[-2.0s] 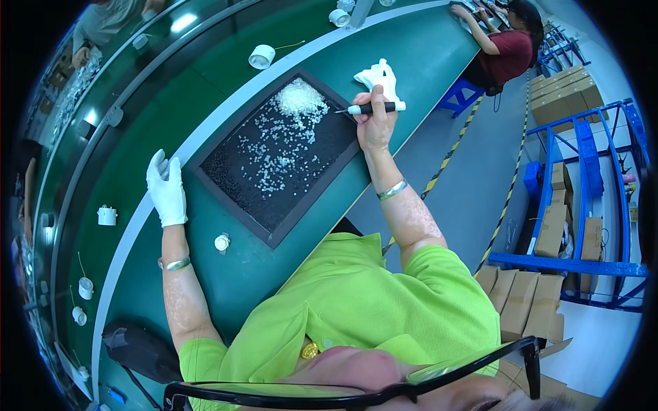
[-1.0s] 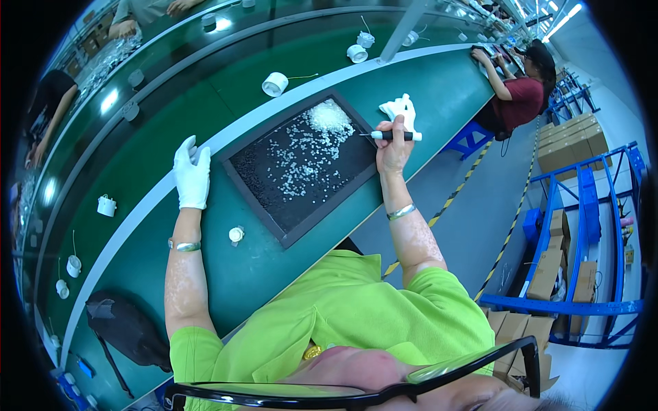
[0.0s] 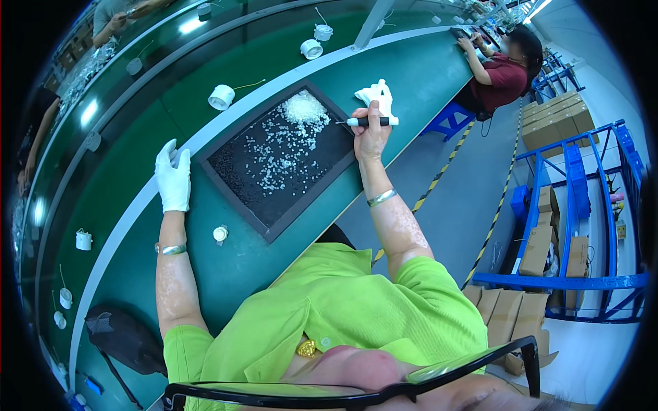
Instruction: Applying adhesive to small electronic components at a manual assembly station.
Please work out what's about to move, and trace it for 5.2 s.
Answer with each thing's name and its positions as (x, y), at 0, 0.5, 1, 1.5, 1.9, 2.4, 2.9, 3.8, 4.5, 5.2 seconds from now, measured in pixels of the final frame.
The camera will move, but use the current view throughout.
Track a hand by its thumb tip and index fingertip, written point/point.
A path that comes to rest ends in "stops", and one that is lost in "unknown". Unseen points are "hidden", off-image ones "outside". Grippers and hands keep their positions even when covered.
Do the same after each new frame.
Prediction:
black and white pen-shaped tool: (369, 121) (372, 124) (373, 126) (371, 129) (369, 130) (369, 131) (369, 132) (324, 131) (242, 172) (231, 188)
white round housing with wire: (323, 32) (323, 32) (323, 32) (323, 32) (323, 32) (281, 44) (284, 48) (208, 225) (194, 229) (189, 236)
left hand: (186, 152)/(174, 141) (188, 154)/(175, 143) (189, 155)/(176, 144) (187, 157)/(174, 147) (234, 148)/(236, 129) (294, 60)/(274, 46) (288, 61)/(274, 40) (244, 240)/(223, 211) (245, 235)/(224, 207) (245, 232)/(226, 208)
right hand: (377, 103)/(363, 116) (383, 106)/(365, 118) (386, 109)/(368, 121) (384, 112)/(366, 123) (378, 115)/(362, 126) (377, 118)/(360, 127) (376, 118)/(361, 128) (340, 105)/(318, 127) (251, 132)/(239, 172) (226, 162)/(226, 189)

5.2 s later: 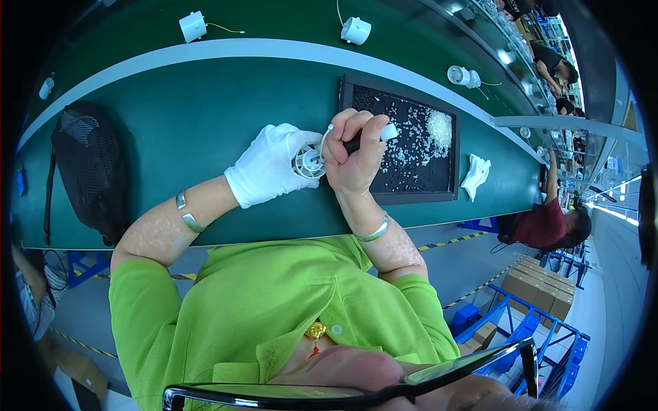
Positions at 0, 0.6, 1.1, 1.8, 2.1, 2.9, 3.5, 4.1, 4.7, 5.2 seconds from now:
black and white pen-shaped tool: (360, 142) (334, 162) (400, 107) (396, 104) (397, 105) (470, 95) (501, 125) (475, 185) (467, 170) (467, 169)
white round housing with wire: (309, 161) (304, 159) (311, 159) (323, 159) (321, 150) (318, 130) (264, 43) outside stops
white round housing with wire: (471, 78) (471, 78) (471, 78) (471, 78) (471, 78) (471, 78) (471, 78) (413, 41) (323, 122) (319, 120)
left hand: (312, 183)/(318, 144) (311, 178)/(301, 162) (312, 181)/(316, 147) (320, 184)/(329, 145) unknown
right hand: (384, 118)/(350, 136) (309, 138)/(312, 163) (370, 104)/(376, 101) (387, 108)/(391, 103) (391, 109)/(395, 101) (453, 90)/(454, 92) (500, 106)/(491, 106) (494, 185)/(470, 177) (474, 156)/(460, 162) (471, 153)/(459, 161)

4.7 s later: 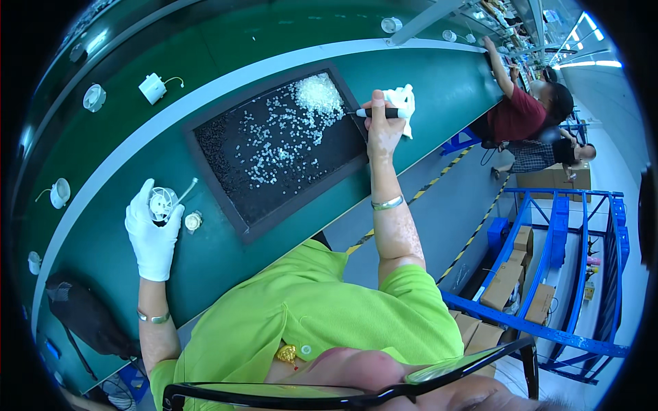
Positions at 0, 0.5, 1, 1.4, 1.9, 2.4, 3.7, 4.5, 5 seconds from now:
black and white pen-shaped tool: (378, 113) (376, 112) (383, 133) (379, 133) (388, 130) (367, 123) (207, 210) (212, 193) (331, 165)
white round housing with wire: (161, 203) (162, 201) (162, 199) (161, 198) (162, 198) (202, 218) (203, 223) (205, 213) (196, 195)
left hand: (174, 208)/(150, 181) (175, 210)/(151, 178) (175, 210)/(151, 177) (173, 209)/(151, 176) (175, 209)/(153, 178) (212, 238)/(194, 200) (209, 224)/(196, 217) (217, 224)/(198, 202) (207, 215)/(180, 177)
right hand: (375, 92)/(365, 108) (368, 92)/(364, 108) (379, 108)/(371, 123) (372, 110)/(364, 133) (386, 108)/(373, 126) (407, 90)/(362, 122) (177, 207)/(192, 220) (182, 187)/(198, 204) (332, 133)/(313, 163)

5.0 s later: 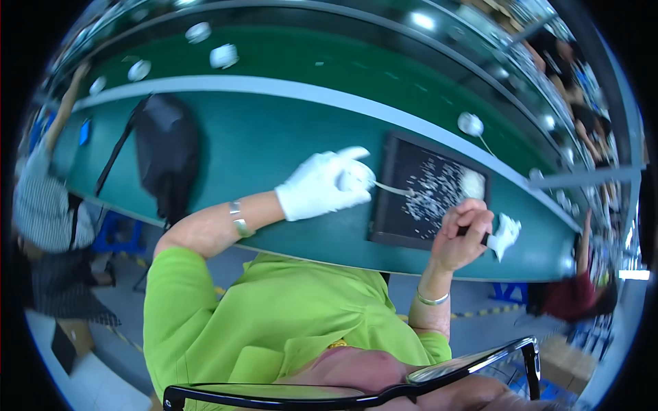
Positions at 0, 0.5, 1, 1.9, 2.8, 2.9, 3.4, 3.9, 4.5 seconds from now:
black and white pen-shaped tool: (475, 235) (505, 274) (494, 238) (493, 231) (484, 242) (483, 242) (502, 245) (505, 242) (505, 233)
white round housing with wire: (356, 178) (309, 41) (219, 44) stops
left hand: (364, 197)/(367, 157) (360, 54)/(340, 34) (361, 63)/(341, 37) (369, 142)/(370, 123) unknown
right hand: (491, 218)/(464, 226) (525, 282)/(503, 264) (502, 226)/(492, 227) (496, 214)/(486, 222) (491, 224)/(476, 234) (490, 223)/(475, 234) (517, 235)/(505, 234) (521, 237)/(510, 231) (523, 235)/(511, 232)

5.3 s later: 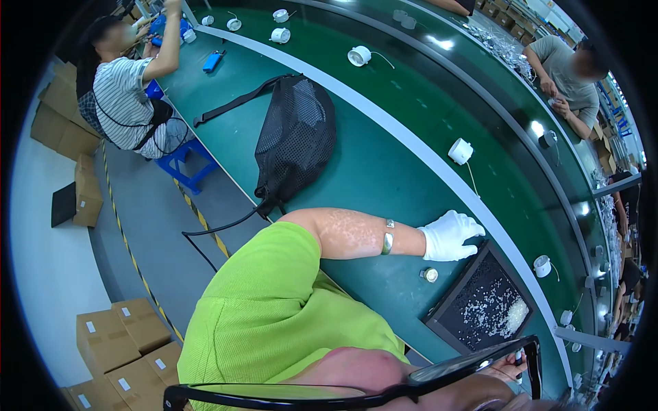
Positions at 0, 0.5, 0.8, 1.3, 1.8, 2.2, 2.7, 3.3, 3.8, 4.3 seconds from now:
left hand: (473, 252)/(478, 235) (473, 253)/(478, 236) (474, 255)/(480, 239) (475, 256)/(482, 240) (482, 266)/(488, 250) (486, 268)/(492, 253) (489, 272)/(495, 258) (491, 272)/(497, 257) (484, 266)/(494, 253) (509, 265)/(515, 252)

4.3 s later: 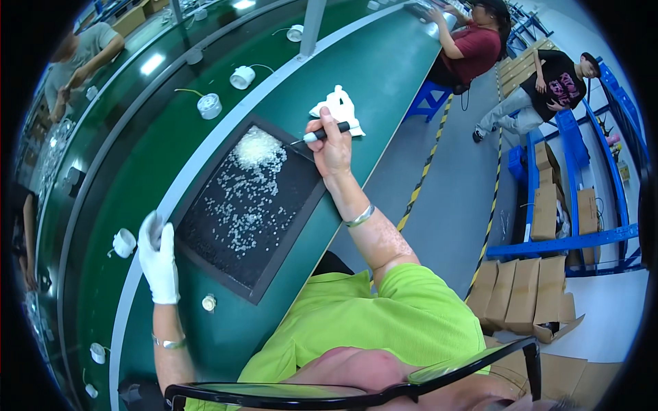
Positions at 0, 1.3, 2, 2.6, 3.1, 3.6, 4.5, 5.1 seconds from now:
black and white pen-shaped tool: (324, 133) (320, 136) (219, 253) (217, 250) (202, 264) (204, 274) (208, 290) (201, 278)
white round housing with wire: (209, 106) (171, 304) (201, 314) (201, 309) stops
left hand: (166, 227)/(155, 214) (206, 281)/(171, 262) (234, 301)/(205, 283) (237, 298)/(202, 277) (233, 297)/(207, 280) (229, 297)/(208, 286) (228, 295)/(213, 295) (228, 295)/(211, 291)
right hand: (326, 109)/(322, 115) (324, 111)/(311, 129) (207, 222)/(213, 256) (206, 215)/(210, 254) (190, 228)/(201, 264) unknown

